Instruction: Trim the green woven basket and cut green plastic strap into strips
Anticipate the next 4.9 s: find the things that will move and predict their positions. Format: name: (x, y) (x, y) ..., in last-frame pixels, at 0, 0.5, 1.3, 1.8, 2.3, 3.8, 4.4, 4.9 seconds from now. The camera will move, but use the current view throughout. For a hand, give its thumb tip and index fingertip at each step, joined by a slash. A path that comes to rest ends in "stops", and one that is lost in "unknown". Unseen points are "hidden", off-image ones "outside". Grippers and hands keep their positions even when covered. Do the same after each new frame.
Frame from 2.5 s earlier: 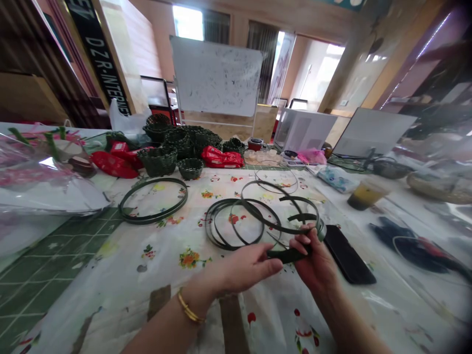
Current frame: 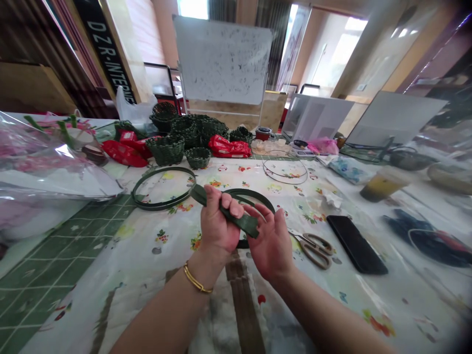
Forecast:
bundle of green plastic strips: (227, 210) (232, 211) (233, 210) (226, 247) (215, 296) (244, 213) (241, 219) (242, 220)
scissors with brown handles: (310, 245) (310, 245) (310, 245) (310, 245) (310, 245) (280, 247) (282, 261) (283, 263)
left hand: (214, 184)/(229, 208) (220, 191)/(225, 213) (237, 195)/(243, 221) (196, 174)/(193, 186) (206, 179)/(205, 197) (256, 242)/(241, 250) (253, 247)/(257, 248) (254, 247)/(257, 247)
right hand: (279, 204)/(258, 204) (280, 196)/(242, 194) (252, 240)/(259, 259) (262, 312)/(274, 318) (297, 287)/(289, 270) (298, 275)/(275, 272) (283, 291)/(278, 278) (283, 290)/(277, 279)

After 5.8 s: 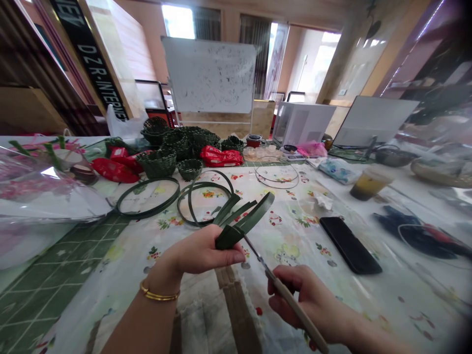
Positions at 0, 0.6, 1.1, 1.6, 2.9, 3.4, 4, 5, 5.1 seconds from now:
bundle of green plastic strips: (232, 233) (213, 213) (218, 253) (234, 264) (284, 210) stops
scissors with brown handles: (273, 278) (282, 256) (294, 267) hidden (294, 262) (295, 263) (297, 242) (333, 226) (324, 224)
long coiled green plastic strap: (148, 197) (148, 197) (148, 197) (148, 197) (148, 197) (143, 199) hidden (222, 155) (225, 181)
left hand: (244, 260)/(243, 263) (218, 226)/(222, 238) (168, 184)/(174, 196) (176, 192)/(185, 210) (198, 206)/(196, 197) (162, 208)/(156, 204) (217, 191)/(211, 186) (184, 196)/(183, 181) (200, 205)/(197, 182)
right hand: (268, 304)/(277, 306) (279, 269)/(289, 276) (294, 258)/(295, 243) (256, 272)/(251, 263) (293, 265)/(297, 264) (298, 266)/(298, 263) (303, 251)/(291, 236) (320, 218)/(321, 211) (310, 223)/(312, 213)

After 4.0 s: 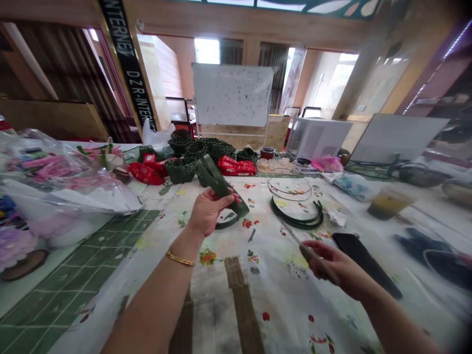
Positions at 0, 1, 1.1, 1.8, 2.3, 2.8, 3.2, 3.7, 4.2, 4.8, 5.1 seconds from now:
scissors with brown handles: (306, 251) (344, 238) (334, 236) (310, 243) (279, 267) (281, 269) (279, 268) (280, 270) stops
long coiled green plastic strap: (221, 187) (249, 167) (244, 187) (253, 200) (235, 188) (242, 189) (240, 190) (238, 190) (235, 187) stops
left hand: (236, 195)/(230, 191) (204, 199)/(204, 186) (217, 208)/(216, 187) (261, 217)/(260, 217) (249, 205)/(247, 203) (254, 208)/(253, 206) (254, 207)/(253, 206) (255, 207)/(252, 207) (255, 207)/(251, 209) (260, 211)/(257, 212) (261, 212)/(258, 213)
right hand: (312, 261)/(301, 246) (330, 229)/(332, 223) (320, 233)/(323, 224) (303, 244)/(296, 234) (282, 293)/(263, 266) (281, 292)/(264, 266) (279, 289)/(264, 267) (276, 293)/(266, 267) (272, 292)/(264, 268) (273, 289)/(265, 271) (272, 290)/(266, 268)

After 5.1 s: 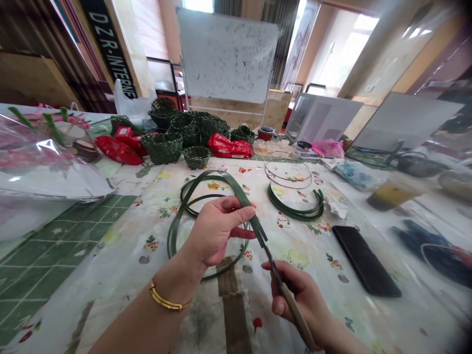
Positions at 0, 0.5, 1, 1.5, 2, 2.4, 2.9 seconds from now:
long coiled green plastic strap: (212, 215) (214, 217) (214, 215) (218, 215) (219, 214) (219, 215) (223, 214)
left hand: (261, 209)/(256, 210) (266, 213)/(261, 214) (251, 201)/(248, 201) (257, 204)/(255, 205) (257, 205)/(256, 205) (257, 206)/(256, 204) (263, 210)/(260, 211)
right hand: (269, 305)/(261, 271) (273, 304)/(260, 271) (269, 307)/(260, 273) (275, 311)/(262, 274) (273, 313)/(261, 274) (289, 322)/(260, 281) (274, 311)/(262, 277)

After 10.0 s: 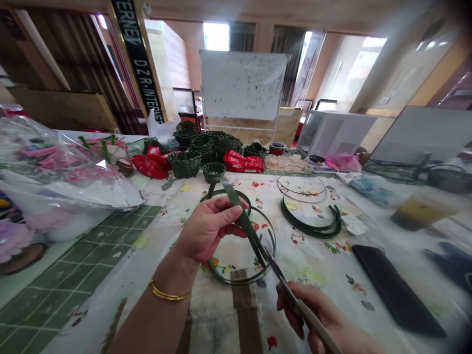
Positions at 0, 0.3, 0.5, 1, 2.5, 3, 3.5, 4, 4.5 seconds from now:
scissors with brown handles: (288, 291) (297, 297) (296, 299) (295, 304) (311, 299) (307, 293) stops
long coiled green plastic strap: (239, 228) (243, 230) (244, 230) (249, 230) (252, 228) (252, 228) (251, 228) (255, 232) (255, 232)
left hand: (246, 208)/(247, 206) (253, 212)/(252, 209) (258, 220)/(258, 216) (259, 220)/(258, 217) (273, 224)/(266, 231) (276, 226)/(268, 234) (274, 226)/(267, 233) (282, 234)/(273, 242) (279, 231)/(272, 237)
right hand: outside/(279, 315) outside/(284, 321) (300, 348)/(287, 332) (292, 340)/(291, 334) (292, 334)/(284, 322) (280, 324)/(296, 330) (282, 320)/(299, 331) (292, 327)/(296, 328) (293, 328)/(301, 333)

